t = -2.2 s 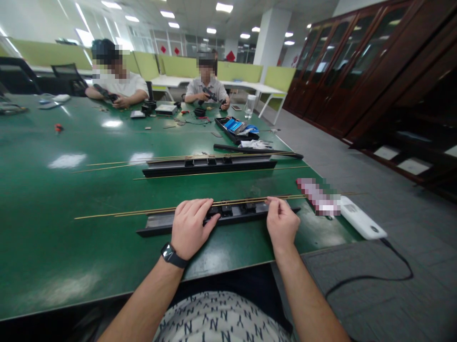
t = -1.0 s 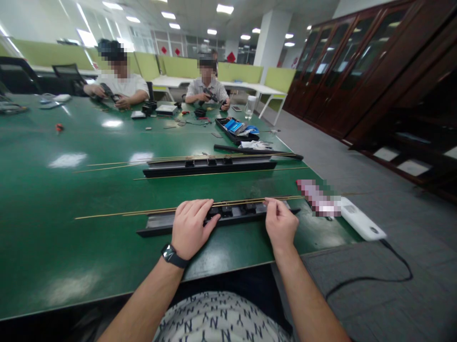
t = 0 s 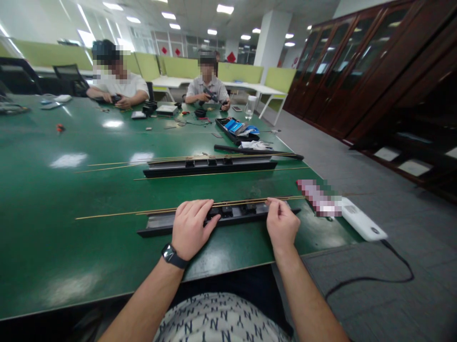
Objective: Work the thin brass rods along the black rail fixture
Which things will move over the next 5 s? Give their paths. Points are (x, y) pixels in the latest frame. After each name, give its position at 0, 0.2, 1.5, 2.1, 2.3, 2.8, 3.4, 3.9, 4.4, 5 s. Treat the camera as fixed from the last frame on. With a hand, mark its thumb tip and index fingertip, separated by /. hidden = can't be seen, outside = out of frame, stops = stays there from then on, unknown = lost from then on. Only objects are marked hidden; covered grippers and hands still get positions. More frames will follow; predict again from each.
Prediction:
long thin brass rod: (258, 200) (258, 200) (263, 200) (262, 201) (262, 201) (264, 201) (265, 200) (266, 200) (268, 199) (270, 199)

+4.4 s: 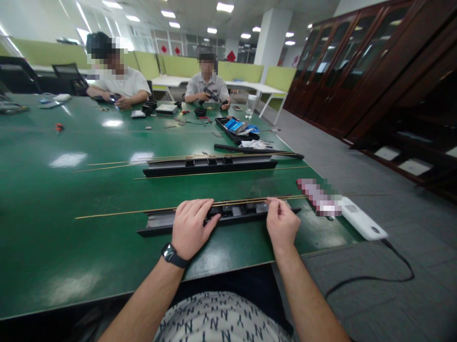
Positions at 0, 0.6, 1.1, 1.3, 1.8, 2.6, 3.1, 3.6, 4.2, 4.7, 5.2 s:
long thin brass rod: (268, 199) (271, 198) (271, 198) (271, 198) (265, 199) (260, 200) (254, 200) (248, 201) (243, 202) (239, 202) (235, 203)
right hand: (276, 199)/(268, 198) (277, 199)/(270, 197) (278, 199)/(270, 198) (278, 199)/(271, 197) (270, 201)/(262, 199) (269, 201)/(263, 197) (269, 201)/(262, 197) (266, 202)/(258, 199) (266, 202)/(258, 199) (271, 201)/(263, 198) (274, 200)/(266, 198)

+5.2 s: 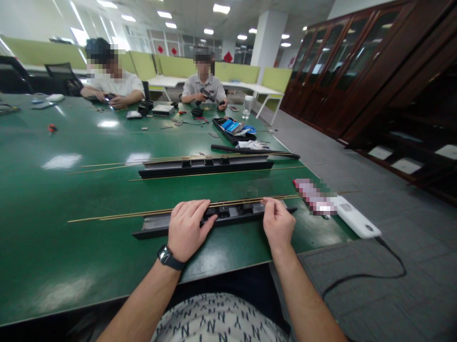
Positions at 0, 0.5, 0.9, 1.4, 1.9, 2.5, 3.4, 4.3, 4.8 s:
long thin brass rod: (232, 203) (227, 204) (219, 205) (213, 206) (204, 206) (198, 207) (189, 209) (180, 210) (173, 211)

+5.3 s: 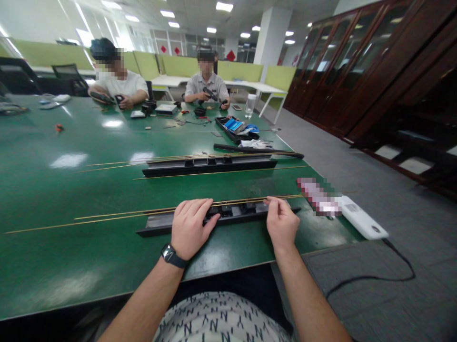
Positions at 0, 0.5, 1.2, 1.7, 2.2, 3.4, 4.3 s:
long thin brass rod: (172, 211) (163, 212) (155, 213) (149, 213) (144, 213) (141, 214) (138, 215)
right hand: (274, 200)/(267, 197) (271, 201)/(264, 198) (264, 203)/(258, 198) stops

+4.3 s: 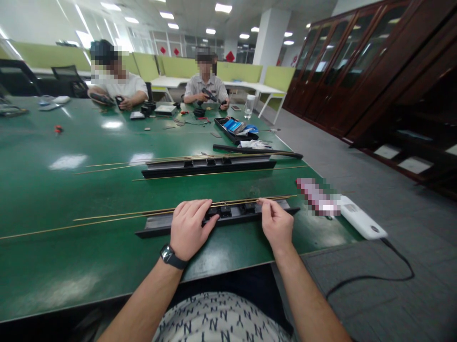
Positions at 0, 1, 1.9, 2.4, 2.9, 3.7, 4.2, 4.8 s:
right hand: (265, 202)/(259, 200) (267, 202)/(260, 199) (268, 201)/(264, 195) (271, 200)/(266, 196) (267, 202)/(261, 197) (269, 201)/(262, 198) (261, 204)/(256, 199) (256, 206)/(251, 199)

